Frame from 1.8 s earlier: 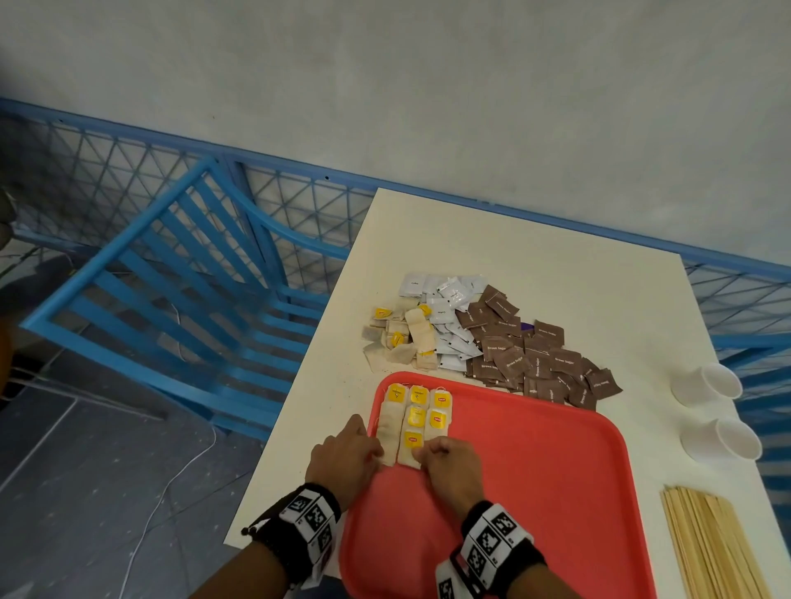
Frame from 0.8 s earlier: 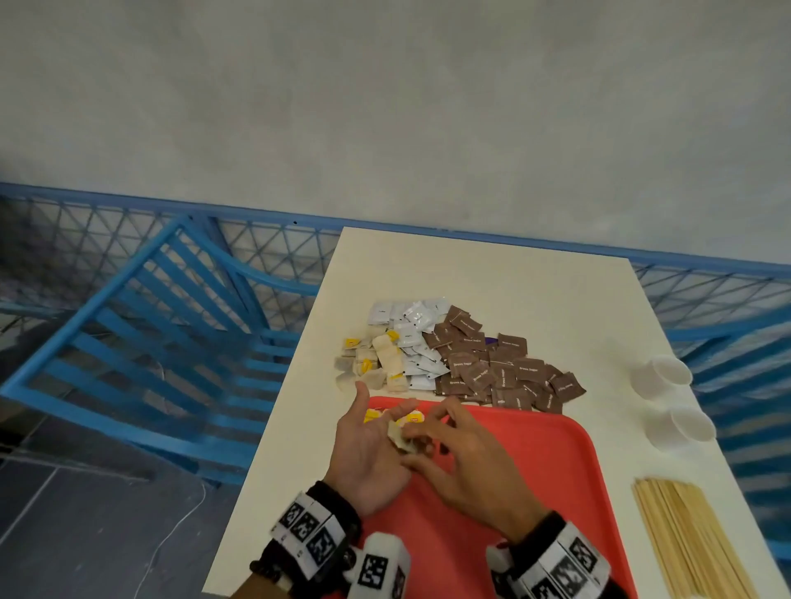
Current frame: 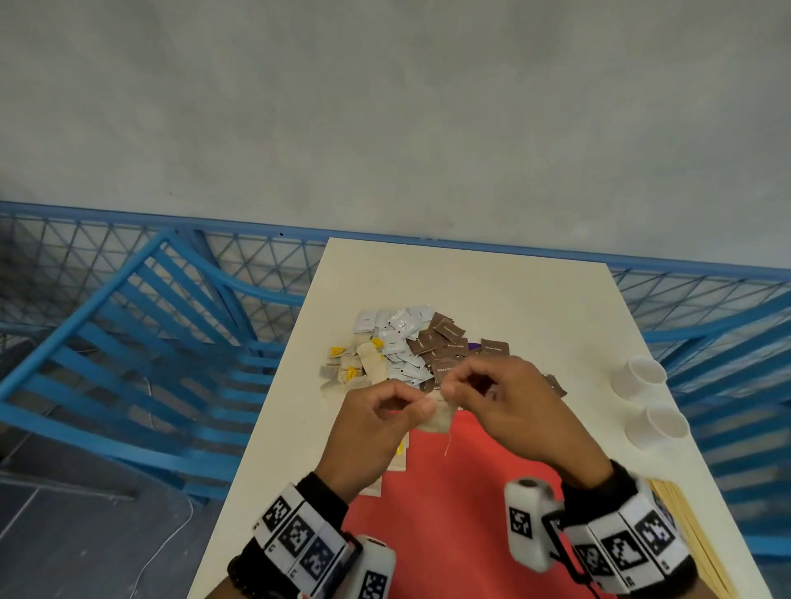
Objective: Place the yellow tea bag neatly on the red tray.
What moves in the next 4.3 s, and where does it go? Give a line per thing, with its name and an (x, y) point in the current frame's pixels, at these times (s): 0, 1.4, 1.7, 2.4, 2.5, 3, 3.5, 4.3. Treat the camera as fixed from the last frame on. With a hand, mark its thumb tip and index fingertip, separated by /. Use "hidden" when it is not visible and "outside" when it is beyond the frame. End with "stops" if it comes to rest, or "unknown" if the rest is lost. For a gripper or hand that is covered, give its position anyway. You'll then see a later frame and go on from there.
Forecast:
plain beige tea bag: (436, 414) (393, 479) stops
small bunch of tea bags: hidden hidden hidden hidden hidden (404, 336) (378, 386) (380, 424)
left hand: (434, 401)/(433, 404) (365, 484)/(372, 471) (365, 481)/(372, 472) (323, 424)/(320, 434) (323, 422)/(320, 433) (354, 361)/(360, 375) (376, 343)/(407, 360) (390, 388)/(414, 383)
right hand: (442, 387)/(443, 393) (393, 484)/(401, 492) (393, 473)/(408, 471) (351, 363)/(351, 354) (357, 363)/(355, 358) (402, 325)/(402, 326) (378, 397)/(365, 386) (397, 440)/(402, 419)

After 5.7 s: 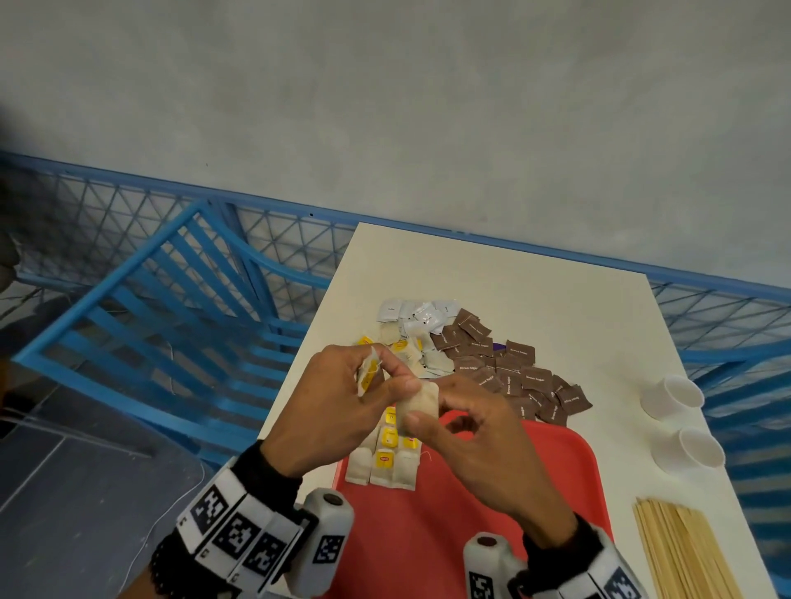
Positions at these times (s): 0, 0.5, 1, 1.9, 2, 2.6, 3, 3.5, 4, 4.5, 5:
small bunch of tea bags: (370, 373) (326, 383) (283, 465) (329, 495) (338, 504) (324, 529) (332, 510) (320, 491) (299, 510) (320, 515) (345, 521)
plain beige tea bag: (419, 406) (387, 436) (351, 489) stops
tea bag with yellow tag: hidden hidden hidden hidden hidden (380, 506) (377, 507) (366, 481) (379, 506) (372, 499) (373, 500)
left hand: (414, 376)/(408, 385) (364, 378)/(361, 392) (311, 453)/(313, 470) (361, 499)/(357, 525) (373, 516)/(375, 535) (372, 538)/(369, 507) (377, 512)/(369, 511) (363, 488)/(353, 490) (332, 493)/(335, 507) (307, 459)/(340, 489) (336, 438)/(394, 481)
right hand: (409, 415)/(409, 419) (386, 442)/(404, 460) (357, 500)/(364, 496) (374, 486)/(366, 470) (360, 496)/(352, 468) (387, 501)/(393, 487) (377, 506)/(378, 498) (373, 498)/(378, 490) (386, 516)/(385, 528) (381, 485)/(396, 504) (352, 509)/(363, 508)

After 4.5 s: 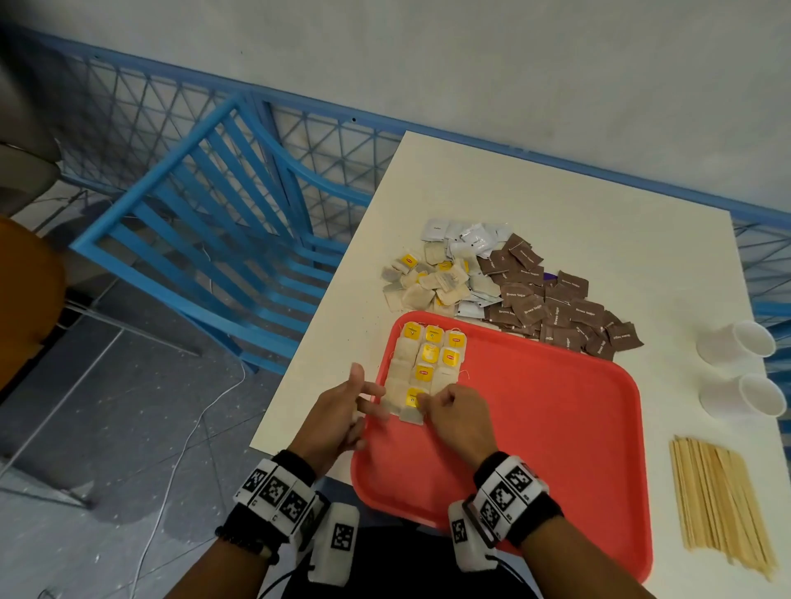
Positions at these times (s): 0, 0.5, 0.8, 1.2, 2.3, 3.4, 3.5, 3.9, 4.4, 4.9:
small bunch of tea bags: (367, 412) (393, 419) hidden hidden hidden hidden hidden hidden hidden hidden
tea bag with yellow tag: hidden (400, 406) (440, 372) (436, 348) (440, 408) stops
plain beige tea bag: hidden hidden hidden hidden hidden (423, 380) (448, 363) (461, 352) (444, 334) (433, 341)
left hand: (356, 361)/(384, 393) (388, 343)/(441, 390) (408, 348)/(416, 341) (430, 346)/(426, 351) (393, 368)/(393, 374) (413, 335)/(455, 366) (421, 363)/(426, 372) (480, 368)/(472, 337) (428, 331)/(433, 323) (421, 324)/(424, 332)
right hand: (421, 394)/(436, 412) (402, 409)/(414, 408) (443, 379)/(454, 376) (446, 367)/(444, 356) (442, 412)/(444, 415) (433, 379)/(445, 385) (460, 360)/(472, 368) (469, 337)/(462, 353) (455, 326)/(453, 330) (441, 333)/(441, 345)

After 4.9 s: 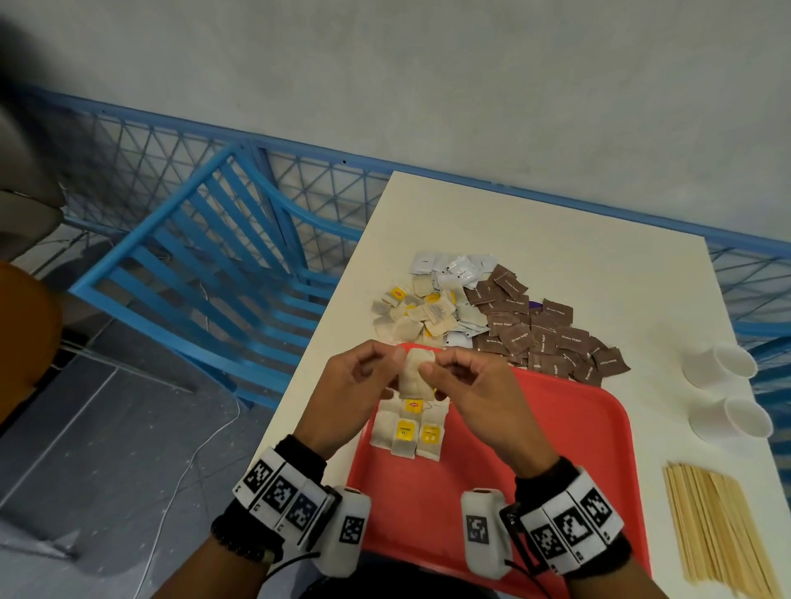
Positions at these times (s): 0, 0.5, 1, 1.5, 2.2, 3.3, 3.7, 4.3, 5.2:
plain beige tea bag: (417, 374) (382, 447) stops
bunch of tea bags: hidden hidden hidden hidden hidden (484, 286) (455, 346) (456, 358) (417, 319)
left hand: (403, 359)/(407, 366) (358, 439)/(357, 445) (346, 445)/(352, 452) (358, 440)/(356, 445) (371, 347)/(366, 355) (423, 297)/(439, 295) (445, 303)/(495, 333) (486, 332)/(487, 343) (463, 305)/(463, 323)
right hand: (423, 366)/(424, 379) (384, 447)/(397, 455) (373, 449)/(390, 438) (390, 464)/(387, 458) (428, 322)/(428, 302) (501, 283)/(491, 274) (481, 330)/(467, 329) (518, 340)/(503, 324) (467, 344)/(455, 369)

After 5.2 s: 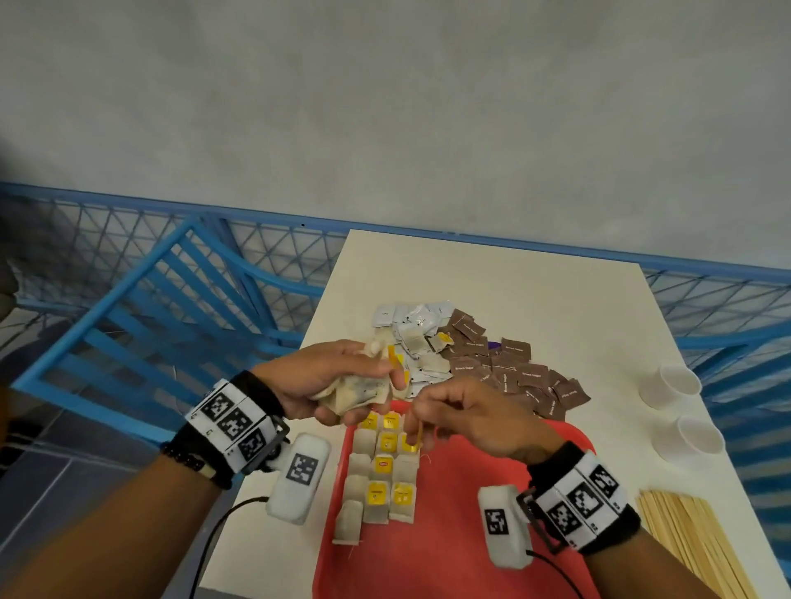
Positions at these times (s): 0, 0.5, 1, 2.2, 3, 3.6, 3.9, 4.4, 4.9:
bunch of tea bags: (358, 387) (409, 459) (410, 349) (409, 379) (335, 438) (320, 531) (329, 531) (326, 523) (353, 530)
tea bag with yellow tag: hidden (473, 390) (471, 389) (448, 388) (369, 464) (370, 536) (372, 531) (373, 530) hidden
left hand: (399, 368)/(405, 384) (431, 471)/(443, 456) (441, 321)/(422, 355) (444, 384)/(429, 408) (362, 456)/(356, 459) (342, 536)/(342, 530) (342, 534)/(348, 523) (347, 525)/(347, 529) (401, 505)/(403, 518)
right hand: (412, 404)/(404, 430) (479, 324)/(454, 339) (513, 343)/(487, 351) (494, 320)/(479, 320) (365, 447)/(374, 444) (375, 535)/(385, 537) (374, 527)/(383, 524) (376, 546)/(378, 550) (395, 454)/(400, 454)

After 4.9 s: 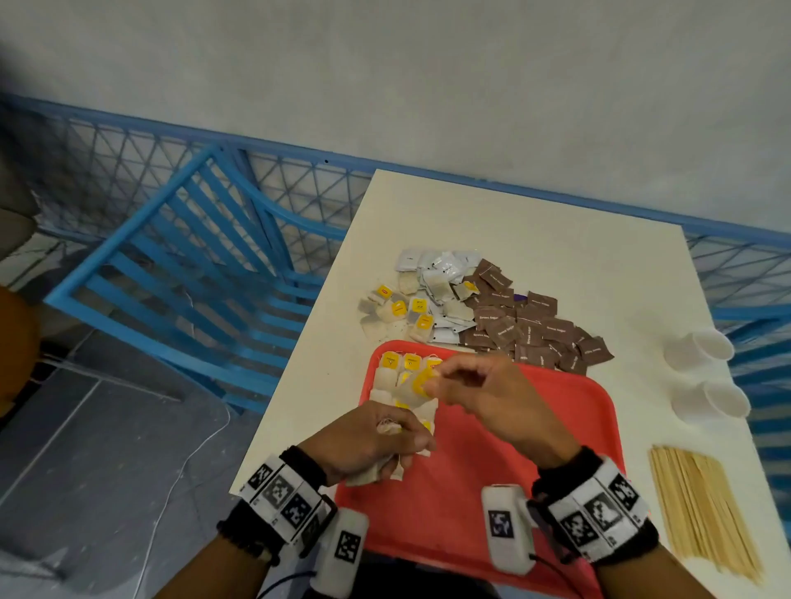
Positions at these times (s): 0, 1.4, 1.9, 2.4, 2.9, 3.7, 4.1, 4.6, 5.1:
bunch of tea bags: (381, 453) hidden (359, 483) (380, 428) (375, 413) (397, 419) (395, 388) (367, 382) (312, 481)
tea bag with yellow tag: (419, 387) (417, 464) (419, 463) (419, 463) (419, 463) (419, 463) (419, 463) (419, 463) hidden
tea bag with yellow tag: hidden hidden hidden hidden (438, 386) (430, 396) (448, 391) (415, 380) (380, 482)
left hand: (428, 434)/(429, 447) (394, 465)/(395, 455) (390, 408)/(403, 428) (384, 356)/(426, 396) (379, 360)/(394, 373) (424, 382)/(420, 410) (440, 381)/(437, 381) (413, 384)/(406, 387) (337, 494)/(337, 494)
right hand: (427, 386)/(431, 387) (418, 473)/(434, 457) (420, 423)/(435, 427) (398, 438)/(404, 430) (443, 395)/(438, 406) (439, 401)/(441, 393) (461, 384)/(454, 384) (423, 383)/(419, 386) (382, 469)/(385, 471)

